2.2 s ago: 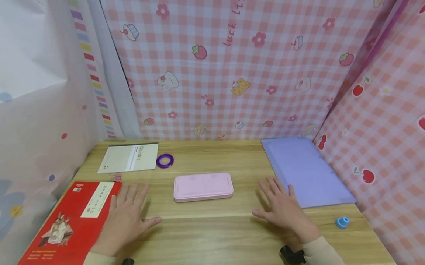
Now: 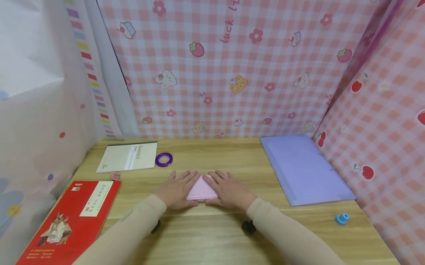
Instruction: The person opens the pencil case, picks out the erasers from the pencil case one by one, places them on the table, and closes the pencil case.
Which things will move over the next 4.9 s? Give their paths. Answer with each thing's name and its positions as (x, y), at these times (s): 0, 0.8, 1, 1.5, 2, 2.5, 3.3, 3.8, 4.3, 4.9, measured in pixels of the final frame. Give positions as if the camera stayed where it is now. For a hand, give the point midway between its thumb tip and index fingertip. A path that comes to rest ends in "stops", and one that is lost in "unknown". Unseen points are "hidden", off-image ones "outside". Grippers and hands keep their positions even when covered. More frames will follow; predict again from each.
pink pencil case: (202, 188) (202, 188) (202, 189) (202, 190) (203, 189) (203, 192) (205, 197) (205, 194) (205, 191) (204, 187)
left hand: (199, 185) (199, 185) (199, 186) (188, 189) (187, 181) (186, 178) (191, 176) (189, 173) (190, 181) (193, 198)
right hand: (204, 185) (203, 184) (204, 186) (215, 192) (219, 185) (224, 178) (224, 175) stops

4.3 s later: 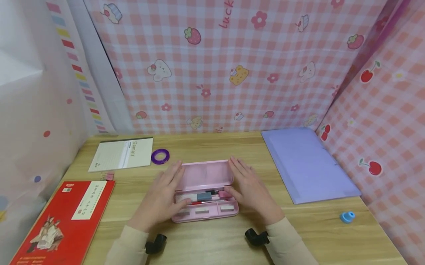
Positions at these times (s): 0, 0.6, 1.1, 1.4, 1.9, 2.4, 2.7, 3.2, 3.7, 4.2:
pink pencil case: (205, 191) (203, 187) (199, 185) (199, 185) (199, 185) (198, 185) (199, 185) (197, 185) (190, 181) (190, 181)
long white eraser: (188, 197) (188, 197) (188, 197) (188, 197) (188, 197) (174, 194) (175, 191) (215, 173) (238, 166) (236, 164)
left hand: (188, 181) (191, 198) (179, 193) (178, 194) (178, 194) (178, 194) (178, 194) (176, 193) (171, 191) (171, 191)
right hand: (225, 173) (226, 173) (224, 174) (209, 182) (189, 187) (185, 188) (186, 186) (222, 171) (240, 163) (238, 162)

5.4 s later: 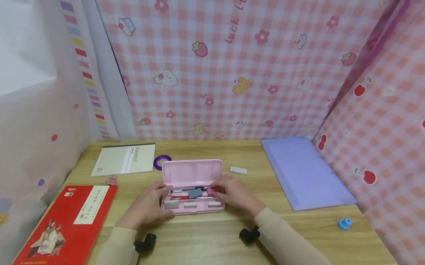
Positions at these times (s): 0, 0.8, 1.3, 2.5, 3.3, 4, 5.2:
pink eraser: (213, 191) (214, 191) (229, 182) (253, 180) stops
right hand: (210, 189) (209, 190) (223, 182) (249, 179) (226, 180) (200, 189) (197, 190)

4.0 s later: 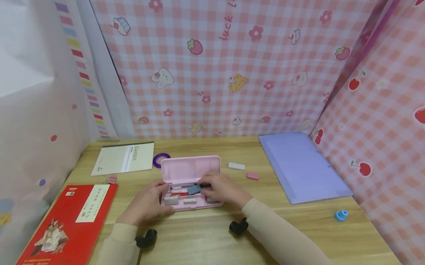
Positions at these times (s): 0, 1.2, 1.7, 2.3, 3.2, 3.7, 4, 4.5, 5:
blue-gray eraser: (194, 189) (195, 190) (222, 179) (233, 179) stops
right hand: (199, 185) (196, 186) (222, 177) (232, 177) (233, 178) (215, 182) (187, 192) (171, 198) (171, 198)

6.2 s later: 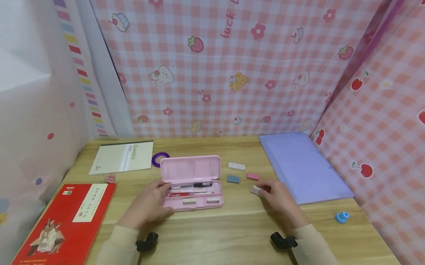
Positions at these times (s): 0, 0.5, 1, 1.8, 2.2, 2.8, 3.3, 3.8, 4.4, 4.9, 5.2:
small white eraser: (212, 199) (212, 199) (212, 199) (212, 199) (212, 199) (212, 200) (228, 189) (238, 194) stops
right hand: (255, 186) (253, 186) (252, 185) (230, 187) (211, 194) (208, 196) (225, 187) (234, 189) stops

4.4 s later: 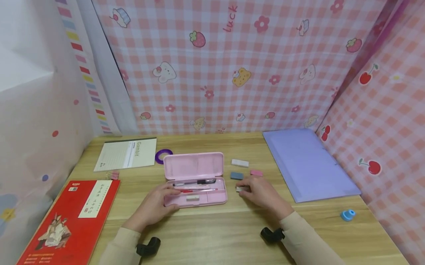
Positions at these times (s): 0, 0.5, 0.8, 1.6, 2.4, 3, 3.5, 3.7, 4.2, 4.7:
small white eraser: (193, 198) (193, 198) (193, 198) (193, 198) (191, 198) (225, 201) (253, 203) (252, 205) (254, 203) (254, 202)
right hand: (235, 186) (236, 186) (236, 186) (197, 192) (186, 197) (195, 193) (248, 199) (249, 201) (250, 200) (249, 197)

